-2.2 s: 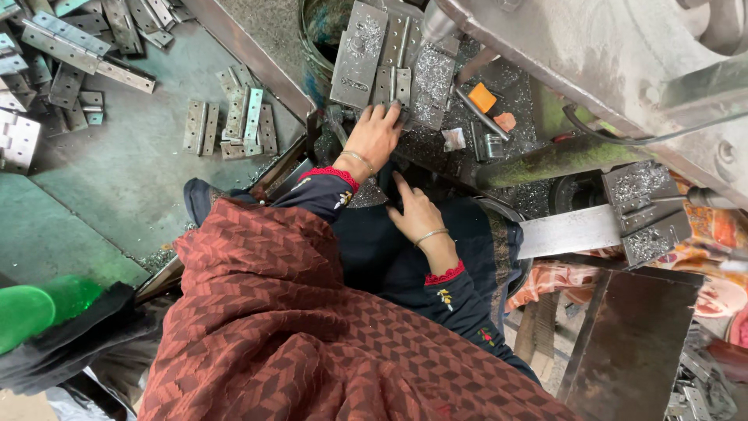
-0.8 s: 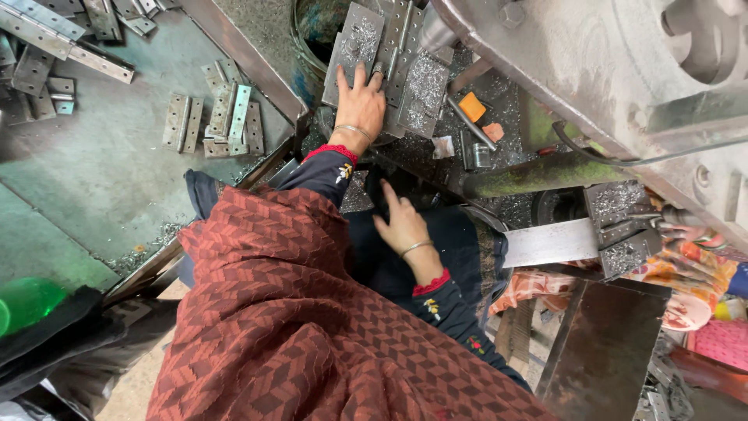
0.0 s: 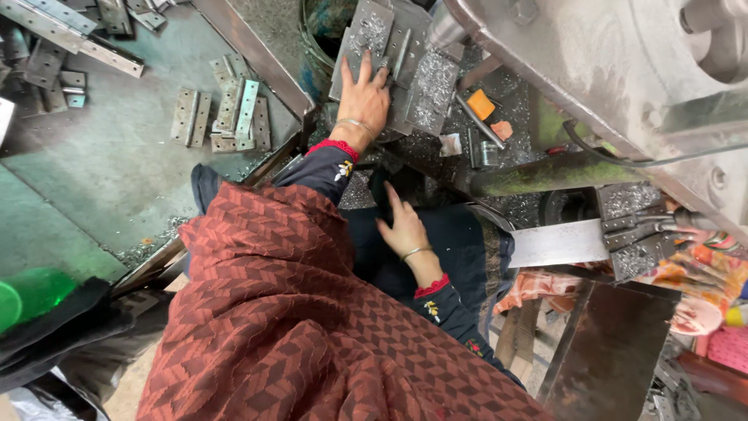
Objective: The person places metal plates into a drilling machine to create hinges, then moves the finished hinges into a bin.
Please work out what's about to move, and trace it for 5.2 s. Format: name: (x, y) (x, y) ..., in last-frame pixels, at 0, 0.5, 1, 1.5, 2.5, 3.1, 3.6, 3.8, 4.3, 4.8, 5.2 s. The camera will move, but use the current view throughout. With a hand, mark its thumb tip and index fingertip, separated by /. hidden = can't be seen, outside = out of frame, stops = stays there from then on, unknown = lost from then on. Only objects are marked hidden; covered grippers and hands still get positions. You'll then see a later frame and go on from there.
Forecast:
steel butt hinge: (401, 56) (406, 50) (401, 55) (404, 44) (394, 109) (414, 105) (389, 87) (393, 82) (390, 82) (393, 73) (390, 64)
black wrapped lever handle: (382, 193) (374, 202) (383, 191) (383, 181) (389, 184) (397, 189) (390, 171) (386, 186) (385, 183) (386, 185) (381, 190)
left hand: (383, 100)/(380, 89) (387, 92)/(383, 76) (376, 119)/(371, 109) (384, 80)/(381, 69) (381, 120)/(385, 105) (371, 101)/(368, 71) (378, 118)/(375, 102) (379, 110)/(376, 96) (379, 114)/(372, 103) (379, 105)/(375, 96) (379, 94)/(376, 85)
right hand: (376, 223)/(387, 180) (373, 232)/(381, 192) (379, 217)/(389, 176) (380, 214)/(390, 172) (385, 203)/(399, 165) (427, 123)/(433, 109) (394, 167)/(399, 139) (383, 211)/(393, 177) (382, 213)/(399, 170) stops

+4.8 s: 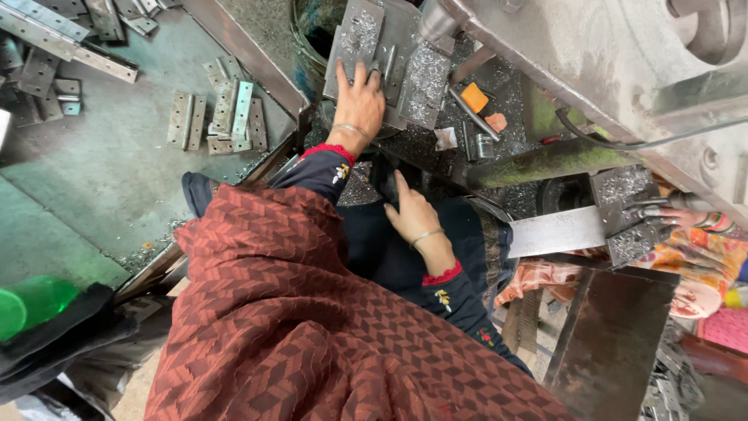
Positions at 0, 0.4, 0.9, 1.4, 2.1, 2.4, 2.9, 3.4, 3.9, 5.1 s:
steel butt hinge: (389, 69) (386, 60) (392, 61) (394, 49) (403, 42) (394, 38) stops
steel butt hinge: (233, 109) (233, 109) (233, 109) (233, 109) (233, 109) (233, 109) (233, 109) (243, 97) (253, 108) (398, 89)
black wrapped lever handle: (387, 181) (381, 187) (379, 194) (376, 196) (380, 198) (386, 186) (381, 178) (380, 172) stops
left hand: (377, 102)/(372, 93) (377, 91)/(373, 82) (378, 91)/(376, 80) (379, 84)/(377, 74) (381, 90)/(377, 74) (329, 73)/(322, 52) (247, 110)/(238, 102) (245, 110)/(225, 93) (250, 116)/(237, 99) (338, 101)/(336, 73)
right hand: (385, 211)/(398, 170) (385, 212)/(399, 170) (379, 220)/(395, 180) (376, 225)/(391, 183) (376, 223)/(391, 183) (382, 210)/(395, 173) (381, 197)/(391, 163) (382, 195)/(392, 160) (384, 197)/(394, 161) (378, 196)/(390, 161)

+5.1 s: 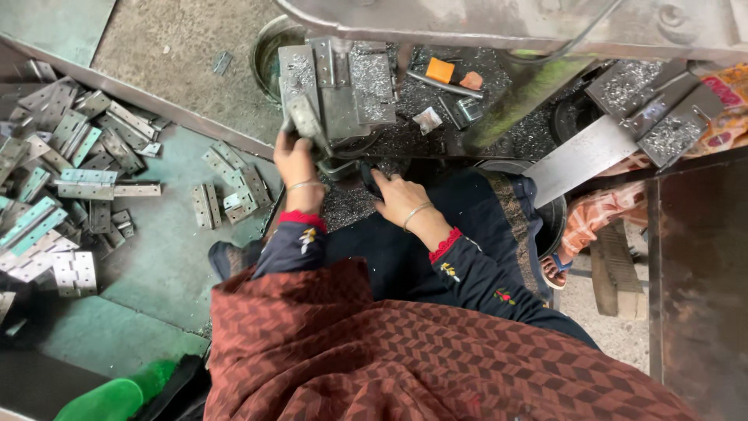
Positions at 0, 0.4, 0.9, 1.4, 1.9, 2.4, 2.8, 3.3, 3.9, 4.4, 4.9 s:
steel butt hinge: (332, 64) (332, 64) (333, 49) (332, 46) (331, 42) (328, 37) (327, 37) (329, 35) hidden hidden hidden
steel butt hinge: (307, 123) (350, 117) (324, 98) (316, 94) (311, 87) (310, 84) (310, 84) (311, 85) (310, 75) (304, 55) (311, 75)
black wrapped lever handle: (373, 181) (375, 182) (373, 181) (377, 199) (375, 197) (373, 186) (373, 187) (377, 200) (379, 200) (375, 197) (374, 188)
left hand: (306, 140)/(296, 117) (355, 146)/(347, 129) (337, 129)/(332, 128) (338, 124)/(333, 116) (338, 116)/(335, 110) (339, 116)/(334, 111) (339, 116)/(334, 111) (337, 112)/(334, 105) (340, 110)/(336, 102) (338, 102)/(331, 94) (342, 118)/(336, 108)
right hand: (376, 205)/(375, 169) (379, 205)/(376, 170) (379, 207)/(377, 169) (386, 228)/(381, 184) (383, 224)/(379, 184) (379, 213)/(376, 175) (380, 215)/(374, 175) (386, 228)/(379, 186) (387, 228)/(380, 188) (381, 225)/(374, 186) (381, 215)/(375, 177)

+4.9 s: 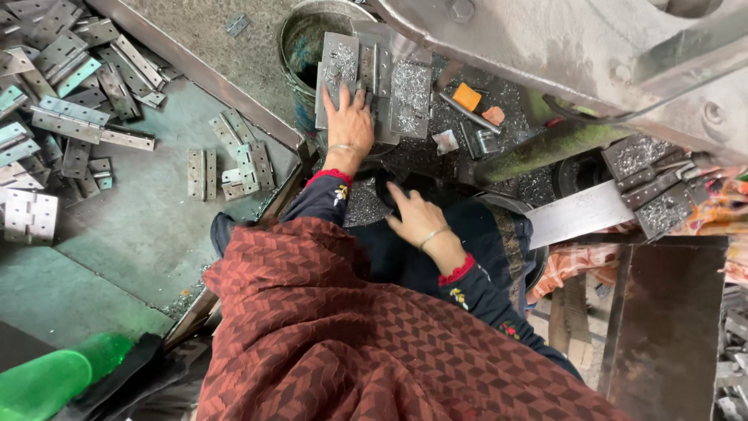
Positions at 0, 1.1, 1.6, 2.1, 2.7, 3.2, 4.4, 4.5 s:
steel butt hinge: (375, 69) (365, 126) (388, 114) (373, 101) (371, 86) (370, 86) (370, 78) (370, 76)
black wrapped lever handle: (387, 192) (396, 184) (403, 198) (391, 187) (386, 197) stops
left hand: (368, 114)/(363, 102) (352, 124)/(344, 115) (344, 111)/(343, 87) (368, 129)/(363, 118) (364, 114)/(359, 108) (364, 114)/(360, 107) (361, 108)/(356, 96) (360, 107)/(355, 95)
right hand: (390, 220)/(391, 181) (396, 186)/(408, 146) (407, 132)/(410, 109) (394, 200)/(395, 169) (386, 225)/(390, 186) stops

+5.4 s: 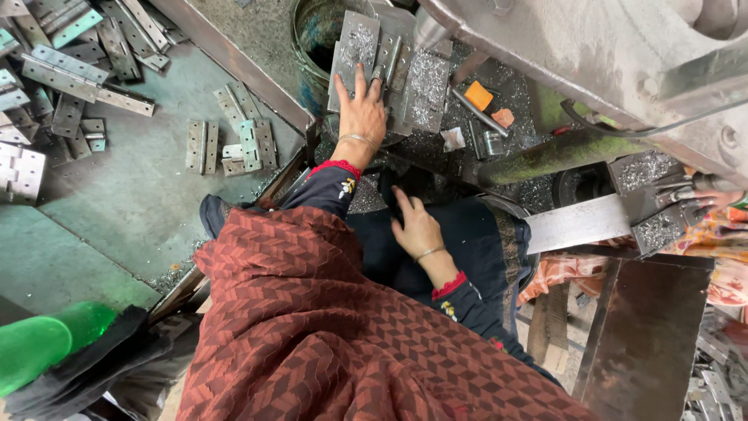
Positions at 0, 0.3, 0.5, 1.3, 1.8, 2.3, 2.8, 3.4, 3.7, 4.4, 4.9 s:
steel butt hinge: (393, 63) (395, 63) (393, 59) (398, 41) (400, 52) (400, 52) (400, 52) (400, 52) (402, 44) (399, 40) (398, 32)
steel butt hinge: (258, 144) (258, 144) (258, 144) (258, 144) (258, 144) (255, 143) (258, 164) (386, 104) (399, 105) (395, 96) (395, 89)
black wrapped lever handle: (392, 194) (395, 189) (389, 201) (389, 197) (406, 199) (408, 205) (406, 209) (408, 209) (411, 207) (406, 191) (395, 200)
left hand: (383, 110)/(375, 95) (384, 108)/(376, 94) (383, 108)/(375, 94) (385, 102)/(378, 89) (253, 99)/(234, 80) (258, 155)/(246, 148) (241, 159)/(213, 156) (364, 125)/(376, 105) (399, 142)/(405, 126) (385, 118)/(378, 115) (385, 111)/(378, 109)
right hand: (393, 220)/(396, 185) (396, 210)/(401, 178) (390, 229)/(394, 193) (391, 224)/(395, 191) (434, 228)/(412, 194) (444, 235)/(417, 197) (441, 239)/(414, 202) (439, 235)/(414, 199) (440, 230)/(418, 198) (417, 223)/(428, 192) (406, 231)/(418, 204)

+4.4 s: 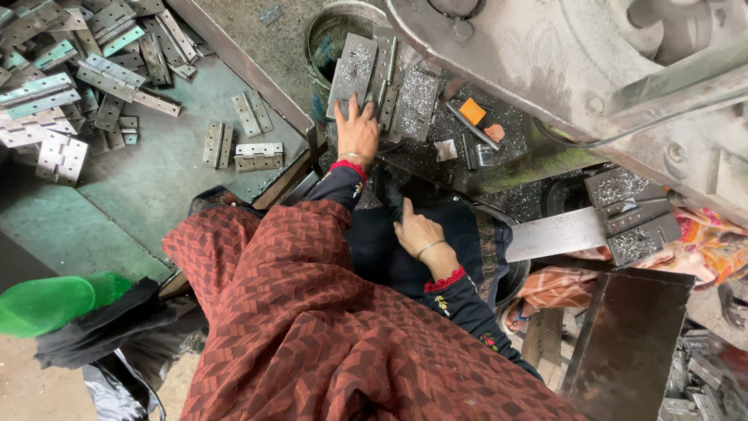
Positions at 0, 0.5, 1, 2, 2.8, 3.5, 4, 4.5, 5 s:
steel butt hinge: (382, 106) (382, 101) (381, 93) (389, 77) (390, 64) (380, 124) (375, 129) (386, 115) (379, 100)
black wrapped lever handle: (390, 195) (383, 205) (378, 206) (395, 184) (379, 206) (391, 191) (396, 199) (391, 191) (388, 191)
left hand: (375, 127)/(370, 125) (375, 121)/(370, 120) (375, 113)/(371, 110) (378, 106)/(374, 99) (379, 100)/(377, 89) (365, 160)/(362, 152) (371, 142)/(370, 132) (354, 124)/(349, 104) (372, 127)/(368, 122)
right hand: (396, 225)/(409, 197) (389, 234)/(404, 209) (386, 233)/(400, 208) (399, 207)/(411, 183) (385, 237)/(399, 207) (394, 217)/(405, 185) (399, 192)/(412, 166) (400, 135)/(404, 123) (386, 210)/(401, 188)

